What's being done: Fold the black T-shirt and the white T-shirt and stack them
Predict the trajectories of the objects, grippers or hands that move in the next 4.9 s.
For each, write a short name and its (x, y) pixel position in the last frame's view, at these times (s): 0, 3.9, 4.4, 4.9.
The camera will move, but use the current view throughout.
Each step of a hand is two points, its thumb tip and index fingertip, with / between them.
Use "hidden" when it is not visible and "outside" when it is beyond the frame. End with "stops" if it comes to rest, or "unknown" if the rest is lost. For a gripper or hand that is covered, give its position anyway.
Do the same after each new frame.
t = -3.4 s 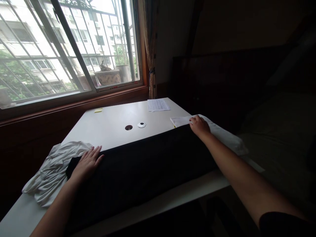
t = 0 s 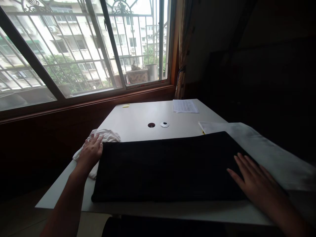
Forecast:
left hand: (103, 145)/(104, 136) (133, 151)/(127, 143) (130, 152)/(125, 144) (129, 152)/(125, 144)

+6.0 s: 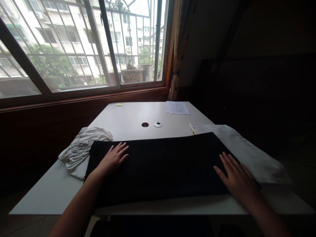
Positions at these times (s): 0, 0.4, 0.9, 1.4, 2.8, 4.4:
left hand: (127, 155)/(129, 146) (127, 156)/(129, 147) (127, 155)/(129, 146) (127, 155)/(128, 145) (97, 172)/(101, 160) (97, 185)/(101, 172)
right hand: (218, 170)/(221, 155) (218, 170)/(221, 155) (218, 169)/(219, 155) (173, 152)/(173, 141) (214, 141)/(214, 136) (237, 142)/(235, 133)

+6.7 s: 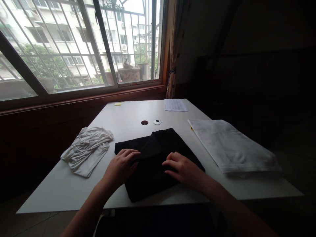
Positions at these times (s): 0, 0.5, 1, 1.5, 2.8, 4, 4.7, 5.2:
black T-shirt: (156, 162) (156, 162) (157, 160) (156, 161) (150, 164) (152, 164) stops
left hand: (137, 163)/(141, 155) (147, 148)/(153, 138) (133, 140)/(132, 134) (133, 138)/(132, 139) (140, 151)/(142, 141) (140, 201)/(145, 189) (131, 201)/(130, 201) (158, 163)/(159, 149)
right hand: (168, 170)/(164, 166) (161, 187)/(161, 177) (150, 189)/(146, 177) (140, 186)/(140, 183) (165, 160)/(162, 152) (180, 185)/(171, 173) (192, 182)/(186, 180) (193, 181)/(186, 181)

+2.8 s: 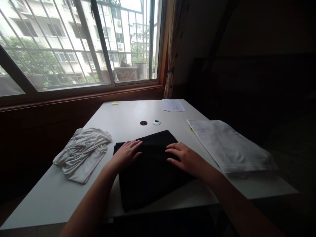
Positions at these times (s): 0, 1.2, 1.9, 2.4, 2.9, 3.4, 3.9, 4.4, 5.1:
left hand: (141, 153)/(143, 142) (143, 207)/(148, 194) (134, 209)/(133, 209) (160, 166)/(160, 151) (145, 154)/(146, 143) (146, 156)/(149, 146) (143, 152)/(143, 142) (131, 149)/(129, 141) (123, 145)/(121, 143)
right hand: (168, 162)/(164, 154) (184, 188)/(174, 176) (197, 185)/(190, 183) (198, 184)/(191, 184) (197, 183)/(192, 187) (163, 153)/(157, 145) (155, 146)/(152, 137) (168, 139)/(168, 132) (175, 144)/(180, 148)

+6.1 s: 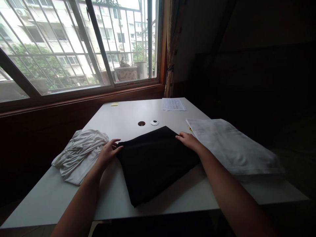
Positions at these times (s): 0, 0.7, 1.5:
left hand: (123, 146)/(121, 141) (122, 146)/(121, 141) (161, 202)/(168, 180)

